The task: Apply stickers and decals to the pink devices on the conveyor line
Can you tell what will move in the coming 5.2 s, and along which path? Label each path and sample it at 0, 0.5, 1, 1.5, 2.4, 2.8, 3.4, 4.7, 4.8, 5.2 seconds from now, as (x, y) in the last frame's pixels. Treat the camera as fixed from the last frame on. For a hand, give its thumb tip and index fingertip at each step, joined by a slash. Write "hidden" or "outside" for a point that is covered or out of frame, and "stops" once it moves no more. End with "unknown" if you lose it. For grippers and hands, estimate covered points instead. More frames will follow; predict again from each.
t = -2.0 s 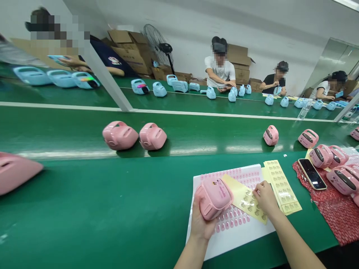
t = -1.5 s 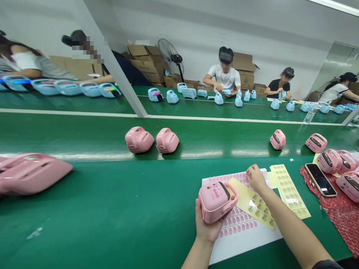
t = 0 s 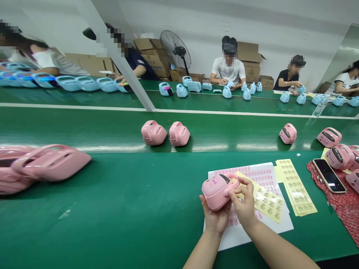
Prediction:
pink toy speaker with handle: (219, 191) (220, 191) (232, 193) (244, 200) (242, 200) (247, 202) (254, 205) (274, 129) stops
half-used yellow sticker sheet: (262, 198) (262, 198) (262, 198) (262, 198) (262, 198) (262, 198) (262, 198) (255, 185) stops
left hand: (202, 194)/(219, 179) (204, 194)/(217, 181) (233, 205)/(219, 182) (244, 213)/(232, 187) (245, 210)/(233, 186) (246, 213)/(237, 190) (243, 228)/(234, 185) (250, 199)/(253, 194) (250, 199)/(253, 193) (252, 202)/(256, 194)
right hand: (230, 191)/(233, 198) (236, 182)/(239, 174) (249, 167)/(248, 168) (241, 192)/(242, 193) (244, 195)/(240, 196) (242, 199)/(243, 171) (251, 182)/(244, 174) (267, 163)/(264, 156) (267, 179)/(264, 177) (267, 183)/(266, 185)

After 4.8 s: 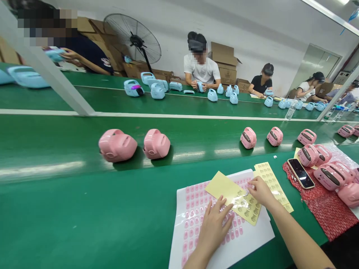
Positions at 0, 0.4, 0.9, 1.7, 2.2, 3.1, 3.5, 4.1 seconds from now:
right hand: (248, 187)/(244, 185) (248, 192)/(247, 195) (244, 188)/(243, 191) (243, 188)/(241, 191) (242, 191)/(240, 194) (243, 188)/(241, 193) (244, 188)/(242, 190) (243, 190)/(241, 193)

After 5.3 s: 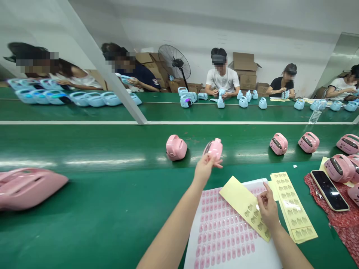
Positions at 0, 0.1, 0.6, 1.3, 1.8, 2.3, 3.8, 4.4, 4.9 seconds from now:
pink toy speaker with handle: (213, 151) (218, 161) (243, 213) (225, 227) (226, 229) (226, 226) (206, 211) (205, 216) (205, 217)
left hand: (217, 154)/(215, 158) (227, 171)/(225, 172) (228, 230)/(226, 217) (220, 209)/(220, 194) (223, 211)/(218, 197) (223, 211)/(217, 197) (189, 213)/(207, 195) (194, 214)/(210, 200) (197, 215)/(211, 203)
right hand: (260, 196)/(262, 185) (262, 198)/(263, 187) (257, 193)/(263, 177) (246, 202)/(247, 203) (239, 209)/(241, 212) (239, 210)/(240, 214) (242, 192)/(237, 185) (227, 203)/(230, 206) (223, 208)/(225, 214)

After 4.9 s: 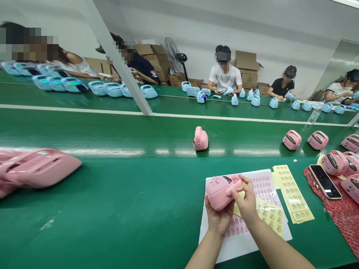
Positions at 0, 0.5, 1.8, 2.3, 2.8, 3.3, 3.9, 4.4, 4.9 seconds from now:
pink toy speaker with handle: (222, 191) (223, 192) (247, 203) (247, 202) (250, 208) (263, 139) (272, 140) stops
pink toy speaker with handle: (200, 139) (200, 139) (200, 139) (200, 139) (200, 139) (200, 139) (202, 131) (219, 161) (233, 191)
half-used yellow sticker sheet: (258, 214) (258, 214) (258, 214) (258, 214) (258, 214) (246, 204) (241, 205) (254, 210) (254, 210)
left hand: (208, 196)/(222, 186) (208, 196)/(222, 184) (250, 223)/(241, 192) (250, 222)/(241, 193) (251, 228)/(241, 190) (242, 203)/(246, 196) (243, 208)/(250, 201) (233, 201)/(233, 180) (222, 196)/(226, 183)
right hand: (232, 191)/(233, 196) (231, 192)/(241, 176) (245, 194)/(247, 196) (247, 197)/(243, 191) (248, 184)/(250, 189) (265, 141)/(265, 141) (205, 138)/(210, 134) (233, 152)/(236, 161) (251, 191)/(251, 188)

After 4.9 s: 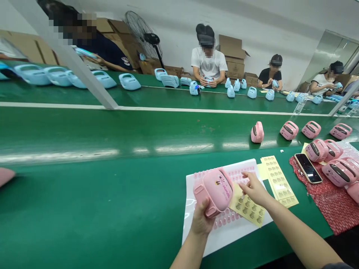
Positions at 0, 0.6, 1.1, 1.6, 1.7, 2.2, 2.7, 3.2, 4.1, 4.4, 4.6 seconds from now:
pink toy speaker with handle: (214, 192) (220, 192) (223, 192) (223, 193) (223, 193) (223, 194) (221, 194) (211, 194) (196, 194) stops
left hand: (206, 195)/(211, 181) (215, 184)/(213, 175) (213, 185)/(212, 176) (213, 187)/(211, 177) (213, 186)/(211, 177) (217, 187)/(210, 178) (226, 191)/(211, 177) (196, 189)/(201, 179) (176, 202)/(198, 183) (179, 201)/(199, 183) (180, 201)/(199, 183)
right hand: (239, 186)/(238, 183) (243, 202)/(244, 203) (239, 188)/(242, 190) (231, 189)/(234, 192) (231, 189)/(234, 191) (233, 191)/(233, 193) (242, 188)/(242, 190) (239, 192)/(237, 187) (205, 196)/(209, 197) (207, 193)/(210, 195) (208, 193)/(210, 195)

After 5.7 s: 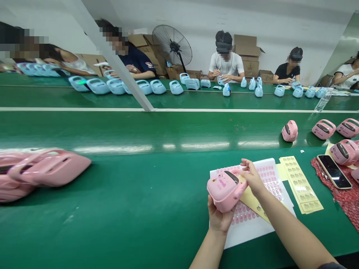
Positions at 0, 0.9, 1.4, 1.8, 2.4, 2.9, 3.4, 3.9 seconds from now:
pink toy speaker with handle: (226, 189) (244, 193) (246, 194) (246, 194) (248, 196) (256, 203) (262, 133) (257, 126)
half-used yellow sticker sheet: (257, 200) (257, 200) (257, 200) (257, 200) (257, 200) (257, 200) (260, 196) (256, 190)
left hand: (208, 195)/(218, 180) (249, 207)/(235, 182) (248, 207)/(238, 184) (249, 207)/(238, 183) (250, 207)/(241, 187) (263, 225)/(246, 192) (253, 183)/(252, 190) (251, 183)/(252, 186)
right hand: (239, 170)/(241, 160) (244, 185)/(248, 185) (246, 189)/(250, 191) (247, 189)/(245, 192) (248, 194)/(248, 173) (253, 177)/(252, 178) (266, 134)/(269, 137) (259, 129)/(261, 125)

